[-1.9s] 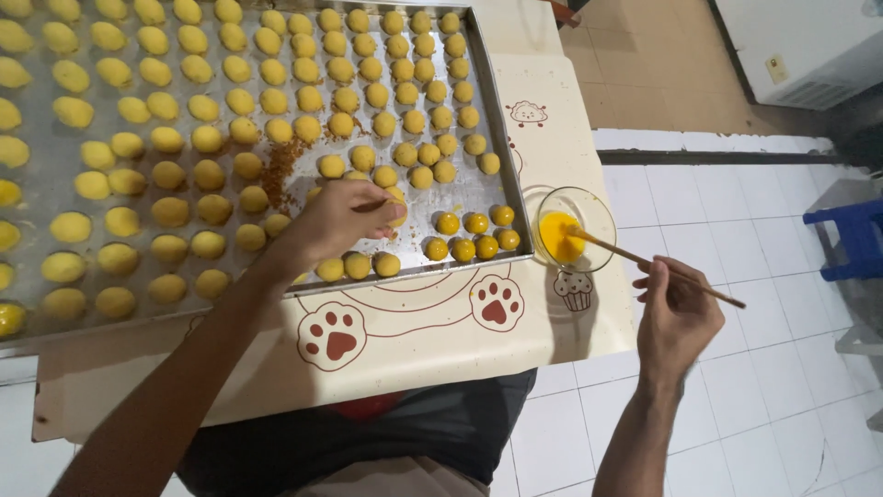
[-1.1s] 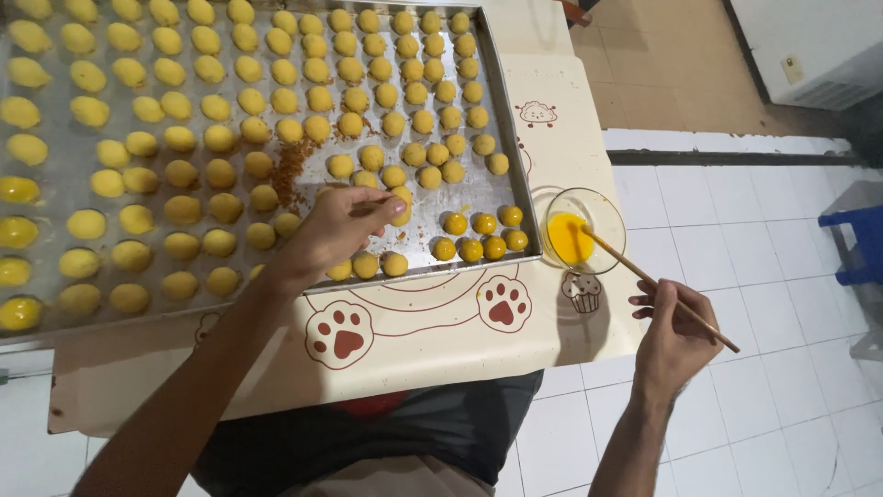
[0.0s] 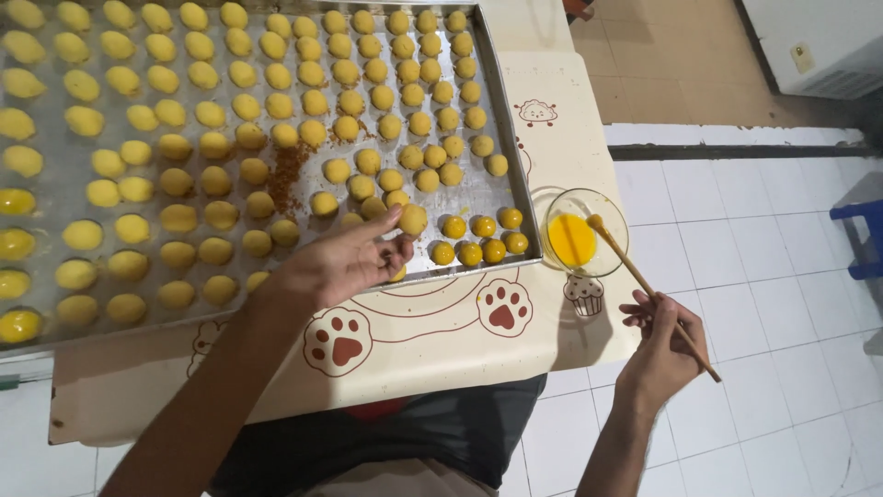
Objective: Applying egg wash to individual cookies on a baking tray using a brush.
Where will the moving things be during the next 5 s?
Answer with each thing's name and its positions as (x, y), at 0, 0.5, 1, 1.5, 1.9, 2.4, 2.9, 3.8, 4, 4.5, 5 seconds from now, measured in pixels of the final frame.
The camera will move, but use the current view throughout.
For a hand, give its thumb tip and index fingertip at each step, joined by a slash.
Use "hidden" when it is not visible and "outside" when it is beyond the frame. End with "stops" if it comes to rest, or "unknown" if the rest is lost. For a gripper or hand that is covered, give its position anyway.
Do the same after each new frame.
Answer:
wooden pastry brush: (654, 298) (666, 304) (660, 301) (636, 295) stops
round yellow cookie: (411, 220) (399, 205) (395, 208) (385, 214) (387, 216) (383, 224) (457, 196) (479, 196) stops
left hand: (398, 213)/(414, 211) (381, 196)/(391, 213) (382, 205)/(386, 213) (373, 209)/(388, 217) (375, 209)/(385, 223) (378, 224)/(378, 215) (466, 195)/(456, 202) (443, 212)/(433, 235) (428, 242)/(421, 232) (364, 238)/(351, 244) (340, 255)/(348, 254)
right hand: (672, 300)/(659, 304) (682, 308)/(673, 308) (676, 304)/(667, 302) (646, 293)/(637, 297) (644, 292)/(637, 294) (607, 346)/(633, 353) (569, 372)/(586, 365) (580, 382)/(596, 374) (577, 378)/(595, 370) (575, 372)/(590, 365) (581, 376)/(598, 369)

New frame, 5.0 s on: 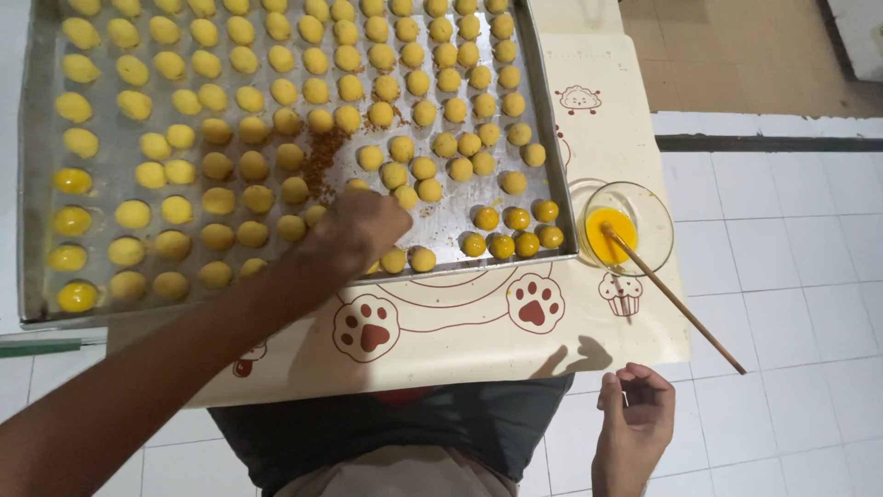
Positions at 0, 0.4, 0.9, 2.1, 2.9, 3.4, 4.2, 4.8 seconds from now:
wooden pastry brush: (675, 300) (675, 300) (676, 298) (697, 306) (697, 305) (700, 309) (696, 305) (704, 304)
left hand: (371, 240)/(378, 239) (395, 237)/(411, 250) (487, 183)/(495, 172) (487, 171)/(504, 187) (355, 131)/(352, 132) (472, 186)/(524, 174) (415, 145)/(404, 159) (401, 169)/(357, 146)
right hand: (613, 376)/(631, 370) (628, 374)/(652, 371) (677, 300)/(696, 285) (712, 309)/(703, 307) (713, 307)/(703, 306) (712, 314)/(704, 309) (713, 308)/(705, 304) (723, 306)/(711, 306)

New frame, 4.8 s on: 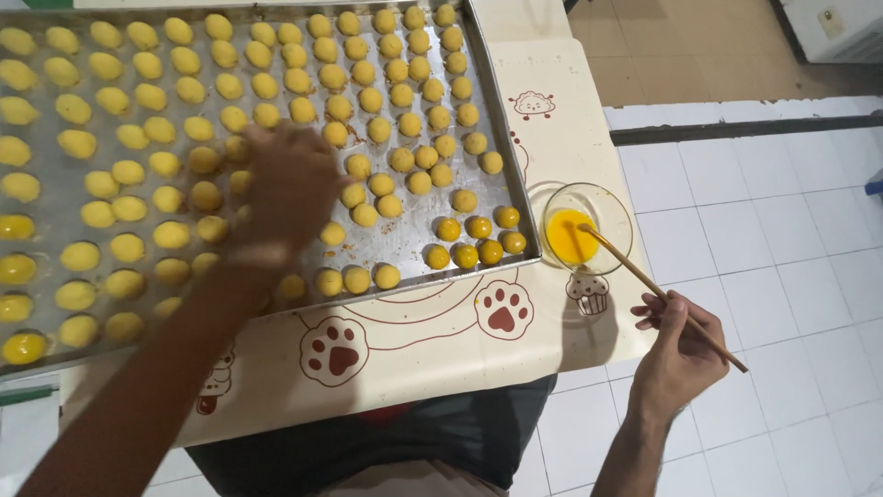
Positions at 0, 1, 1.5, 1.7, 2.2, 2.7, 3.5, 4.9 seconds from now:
wooden pastry brush: (664, 297) (669, 300) (662, 291) (663, 292) (660, 293) (651, 292) (650, 301) (511, 286)
round yellow cookie: (464, 200) (470, 204) (442, 186) (413, 212) (403, 226) (406, 231) hidden (372, 232)
left hand: (359, 185)/(312, 166) (470, 209)/(456, 197) (447, 205)/(439, 178) (423, 215)/(418, 197) (409, 230)/(412, 203) (397, 235)/(402, 221) (385, 244)/(399, 217) (384, 250)/(391, 218)
right hand: (681, 297)/(671, 297) (694, 299)/(678, 303) (682, 290)/(665, 284) (686, 293)/(667, 287) (681, 298)/(665, 293) (673, 300)/(660, 296) (670, 309)/(659, 304) (543, 302)/(530, 292)

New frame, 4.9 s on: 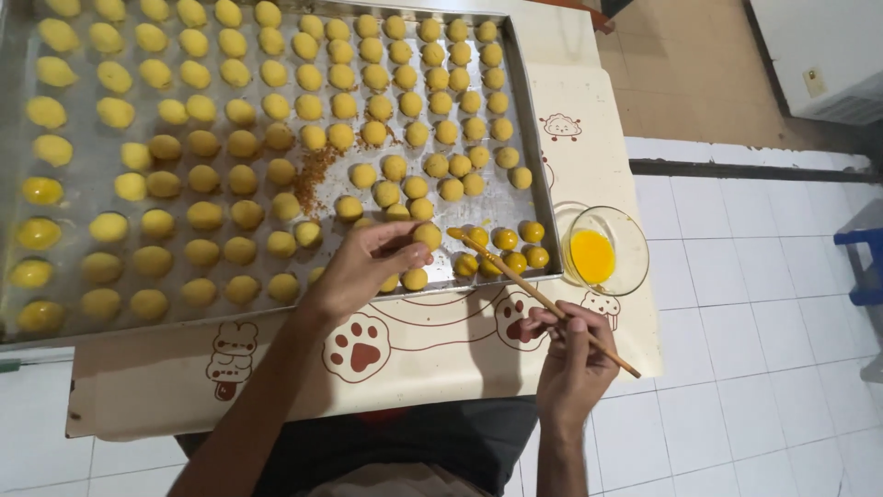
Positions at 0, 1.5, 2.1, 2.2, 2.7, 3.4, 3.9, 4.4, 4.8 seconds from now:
wooden pastry brush: (544, 301) (531, 318) (534, 322) (539, 316) (542, 318) (545, 311) (558, 312) (555, 334) (577, 327)
round yellow cookie: (426, 236) (424, 232) (426, 240) (428, 242) (431, 246) (436, 248) (437, 250) (441, 249) (444, 254)
left hand: (425, 254)/(428, 223) (414, 249)/(419, 220) (421, 259)/(424, 229) (421, 258)/(423, 231) (424, 263)/(428, 239) (428, 262)/(433, 236) (430, 263)/(433, 235) (434, 264)/(436, 240) (442, 272)/(436, 243)
right hand: (575, 319)/(562, 308) (566, 338)/(550, 328) (570, 343)/(554, 335) (574, 337)/(559, 327) (585, 338)/(566, 330) (574, 336)/(563, 317) (579, 340)/(573, 319) (578, 358)/(570, 341) (599, 349)/(590, 330)

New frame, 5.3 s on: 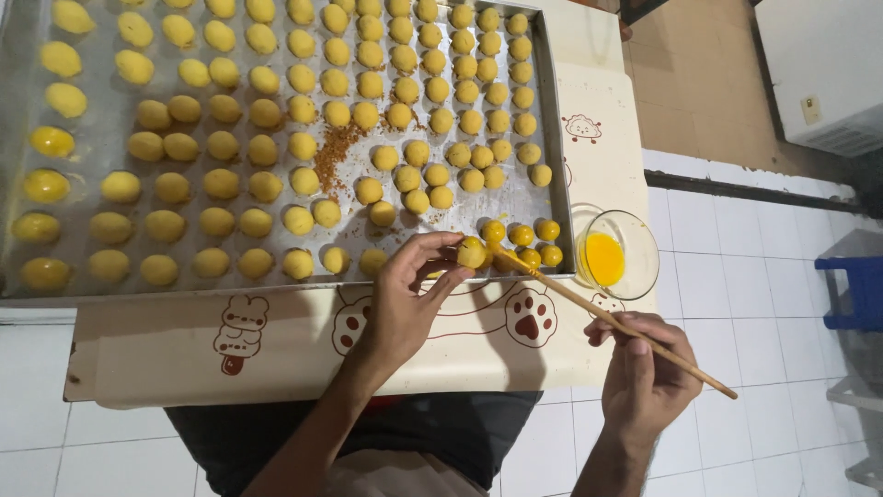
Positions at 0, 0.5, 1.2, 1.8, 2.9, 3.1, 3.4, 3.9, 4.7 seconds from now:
wooden pastry brush: (611, 320) (617, 323) (619, 340) (621, 318) (695, 314) (703, 318) (686, 316) (693, 324) (692, 327)
right hand: (638, 339)/(628, 326) (634, 335)/(625, 320) (630, 345)/(618, 334) (646, 320)/(628, 313) (715, 313)/(698, 311) (726, 318)/(703, 316) (708, 313)/(687, 314) (713, 326)/(695, 323) (715, 336)/(699, 329)

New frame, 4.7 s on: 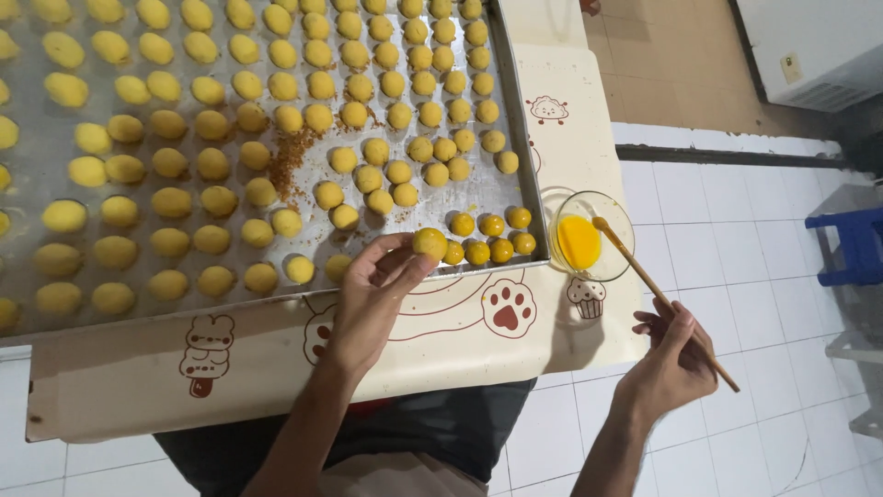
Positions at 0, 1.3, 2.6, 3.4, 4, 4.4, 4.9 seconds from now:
wooden pastry brush: (666, 304) (560, 325) (572, 332) (602, 320) (598, 316) (611, 321) (611, 331)
round yellow cookie: (429, 244) (445, 236) (456, 231) (456, 234) stops
left hand: (425, 261)/(418, 240) (444, 255)/(432, 239) (453, 256)/(439, 238) (454, 261)/(439, 236) (455, 263)/(439, 242) (455, 265)/(439, 239) (459, 264)/(445, 237)
right hand: (688, 311)/(674, 305) (595, 344)/(581, 336) (609, 354)/(593, 344) (637, 339)/(627, 323) (631, 332)/(616, 320) (641, 336)/(638, 325) (643, 346)/(645, 342)

